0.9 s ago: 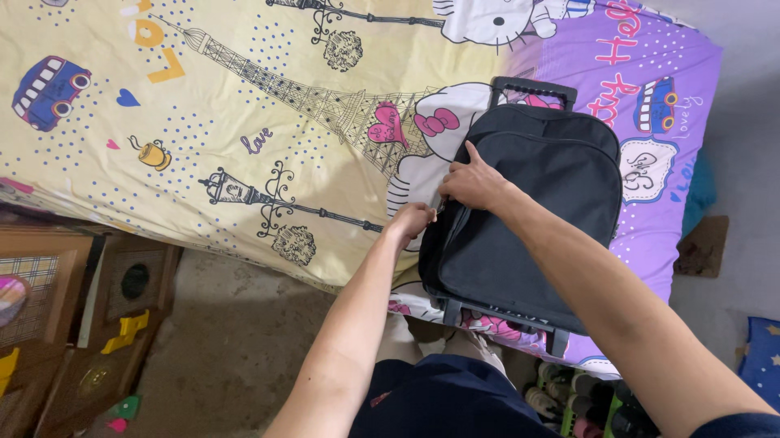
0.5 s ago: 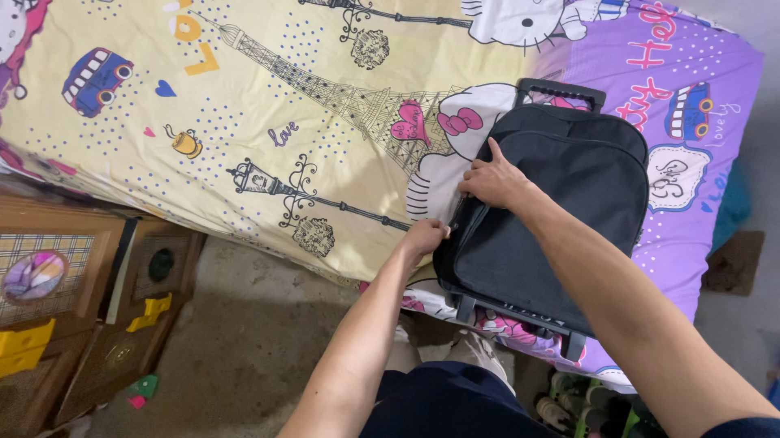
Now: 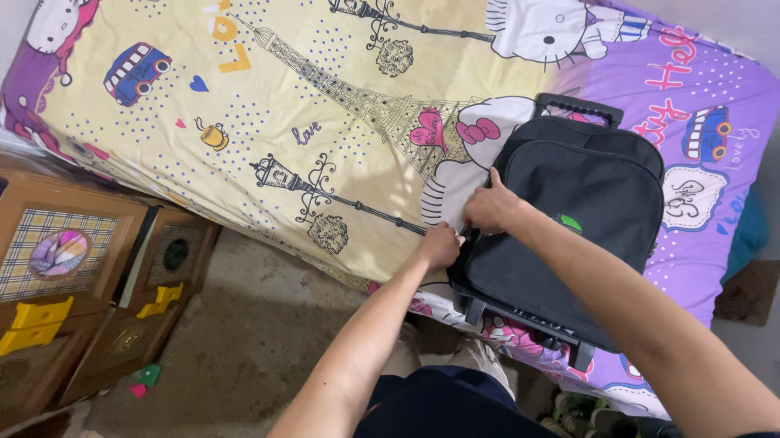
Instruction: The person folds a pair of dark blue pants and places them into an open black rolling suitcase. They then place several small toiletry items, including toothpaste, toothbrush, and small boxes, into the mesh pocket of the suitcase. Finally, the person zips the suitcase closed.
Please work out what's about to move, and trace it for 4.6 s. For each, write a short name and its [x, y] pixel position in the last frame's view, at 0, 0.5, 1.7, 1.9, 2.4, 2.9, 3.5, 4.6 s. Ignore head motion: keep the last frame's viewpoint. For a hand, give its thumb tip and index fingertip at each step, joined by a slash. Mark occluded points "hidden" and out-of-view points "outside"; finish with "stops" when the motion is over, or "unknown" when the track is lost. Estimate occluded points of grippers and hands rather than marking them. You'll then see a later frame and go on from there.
left hand: [460, 245]/[459, 246] [465, 244]/[466, 243] [444, 271]/[448, 268] [440, 280]/[442, 277] [441, 281]/[446, 275] [445, 297]/[447, 293] [447, 303]/[446, 295] [470, 316]/[462, 301]
right hand: [481, 226]/[473, 225] [491, 233]/[479, 232] [484, 223]/[475, 219] [482, 225]/[474, 223] [471, 266]/[457, 268] [466, 263]/[461, 266] [495, 292]/[503, 264] [540, 339]/[553, 309]

